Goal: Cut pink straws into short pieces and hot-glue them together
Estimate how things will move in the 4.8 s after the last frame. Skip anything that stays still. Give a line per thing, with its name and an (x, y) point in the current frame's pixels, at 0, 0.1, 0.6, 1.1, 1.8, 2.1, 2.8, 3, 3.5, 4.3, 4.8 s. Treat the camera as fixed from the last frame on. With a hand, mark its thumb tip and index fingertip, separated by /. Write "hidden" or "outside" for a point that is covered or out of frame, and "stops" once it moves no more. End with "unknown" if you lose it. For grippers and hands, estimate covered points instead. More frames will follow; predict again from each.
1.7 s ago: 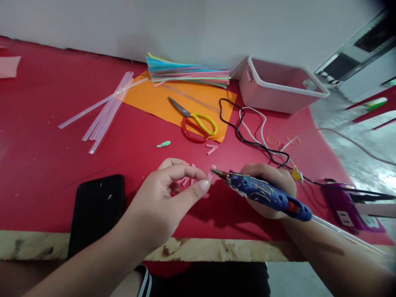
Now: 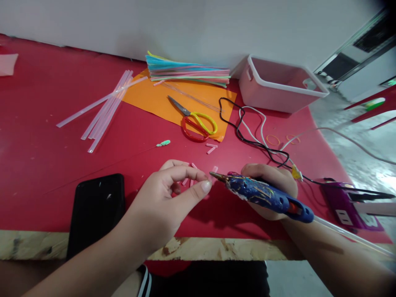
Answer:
blue hot glue gun: (263, 196) (264, 195) (263, 193) (268, 201) (264, 194) (265, 194) (265, 193) (267, 187) (267, 202) (266, 198) (262, 190)
right hand: (243, 191)/(244, 186) (243, 190)/(244, 185) (244, 189)/(245, 185) (246, 192)/(245, 188) (244, 189)/(244, 184) (244, 188)/(245, 184) (244, 188)/(245, 184) (247, 185)/(248, 179) (249, 198)/(245, 190) (244, 190)/(244, 187) (242, 187)/(242, 180)

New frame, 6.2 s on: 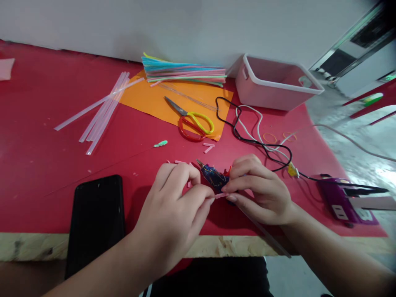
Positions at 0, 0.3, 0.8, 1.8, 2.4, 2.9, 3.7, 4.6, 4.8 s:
blue hot glue gun: (222, 181) (222, 181) (222, 181) (226, 186) (257, 198) (254, 199) (257, 196) (257, 201) (261, 203)
short pink straw piece: (220, 196) (220, 196) (223, 205) (212, 175) (206, 166) (209, 169) (208, 172) (211, 173) (214, 174)
left hand: (207, 194)/(210, 197) (206, 194)/(213, 190) (218, 206)/(220, 220) (193, 181)/(199, 187) (204, 174)/(202, 183) (207, 178)/(206, 186) (207, 182)/(206, 190) (207, 183)/(207, 193) (210, 186)/(206, 197)
right hand: (228, 195)/(224, 193) (231, 193)/(226, 194) (240, 197)/(227, 202) (251, 183)/(226, 172) (237, 188)/(235, 186) (239, 187)/(237, 188) (241, 185)/(240, 185) (244, 193)/(239, 190) (246, 191)/(242, 190)

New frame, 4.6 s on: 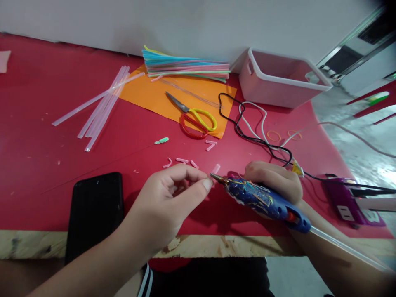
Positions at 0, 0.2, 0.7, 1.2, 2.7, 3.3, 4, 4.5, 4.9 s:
blue hot glue gun: (262, 201) (266, 203) (269, 200) (269, 206) (269, 199) (272, 203) (277, 207) (268, 202) (263, 199)
short pink straw piece: (215, 172) (218, 173) (218, 177) (219, 182) (217, 179) (215, 175) (223, 181) (219, 175) (217, 176)
left hand: (211, 182)/(210, 192) (213, 185)/(209, 196) (217, 188)/(211, 199) (211, 190)/(212, 200) (208, 189)/(211, 201) (205, 184)/(210, 192) (202, 192)/(211, 195) (213, 186)/(214, 196) (216, 185)/(213, 194)
right hand: (249, 192)/(242, 189) (250, 190)/(245, 189) (251, 188)/(247, 188) (250, 190)/(245, 191) (250, 188)/(248, 188) (253, 191)/(247, 190) (257, 191)/(248, 189) unknown

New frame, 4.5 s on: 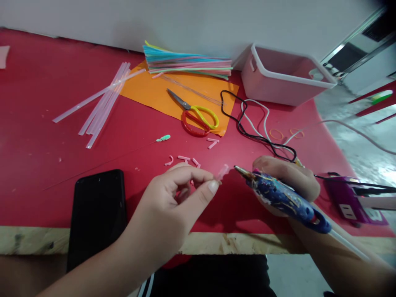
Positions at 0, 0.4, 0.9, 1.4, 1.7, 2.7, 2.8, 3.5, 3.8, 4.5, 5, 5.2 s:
blue hot glue gun: (272, 200) (266, 196) (267, 197) (267, 193) (267, 200) (270, 193) (270, 192) (271, 199) (271, 198) (271, 196) (275, 201) (275, 201)
short pink straw piece: (222, 172) (220, 174) (219, 175) (218, 174) (218, 173) (219, 175) (220, 174) (218, 175) (218, 175) (219, 176) (225, 181) (226, 181)

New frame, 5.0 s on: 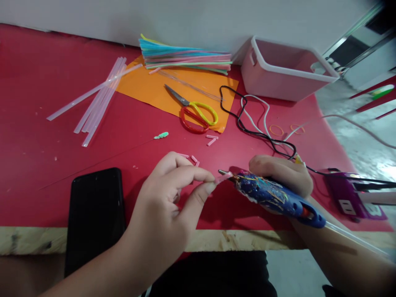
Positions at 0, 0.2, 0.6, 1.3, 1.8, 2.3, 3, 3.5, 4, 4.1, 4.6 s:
blue hot glue gun: (275, 198) (275, 198) (277, 201) (283, 199) (287, 197) (283, 193) (265, 168) (242, 189) stops
short pink straw piece: (223, 178) (225, 178) (227, 177) (228, 177) (229, 179) (228, 177) (221, 170) (228, 178) (222, 181) (222, 180) (216, 172)
left hand: (207, 181)/(213, 185) (213, 185)/(213, 189) (219, 186)/(220, 193) (218, 186)/(219, 196) (219, 187)/(220, 197) (216, 188)/(220, 197) (210, 181)/(214, 184) (192, 175)/(213, 176) (197, 178)/(217, 184) (196, 176)/(216, 183) (196, 172)/(215, 180)
right hand: (256, 185)/(251, 186) (254, 188)/(251, 188) (254, 190)/(251, 189) (264, 188)/(255, 185) (266, 187)/(255, 184) (255, 181)/(254, 180) (249, 175)/(248, 166) (260, 172)/(245, 163) (230, 194)/(229, 183) (226, 191)/(225, 180) (247, 153)/(247, 164)

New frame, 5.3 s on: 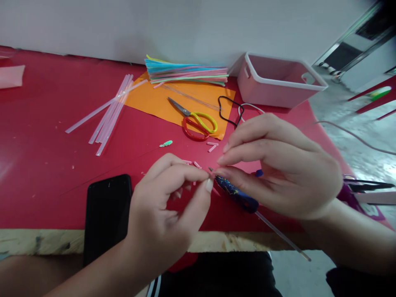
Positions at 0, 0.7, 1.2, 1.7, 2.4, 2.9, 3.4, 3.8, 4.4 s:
short pink straw piece: (212, 176) (207, 178) (206, 177) (210, 182) (213, 179) (235, 202) (236, 204) (227, 186) (216, 178)
left hand: (200, 186)/(208, 186) (200, 188)/(200, 206) (199, 187)/(200, 202) (204, 192)/(201, 210) (207, 183)/(209, 186) (240, 204)/(227, 237) (241, 201)/(230, 231) (224, 191)/(226, 203) (212, 183)/(216, 190)
right hand: (221, 168)/(218, 173) (217, 174)/(216, 181) (220, 168)/(214, 170) (213, 176)/(214, 183) (220, 184)/(218, 183) unknown

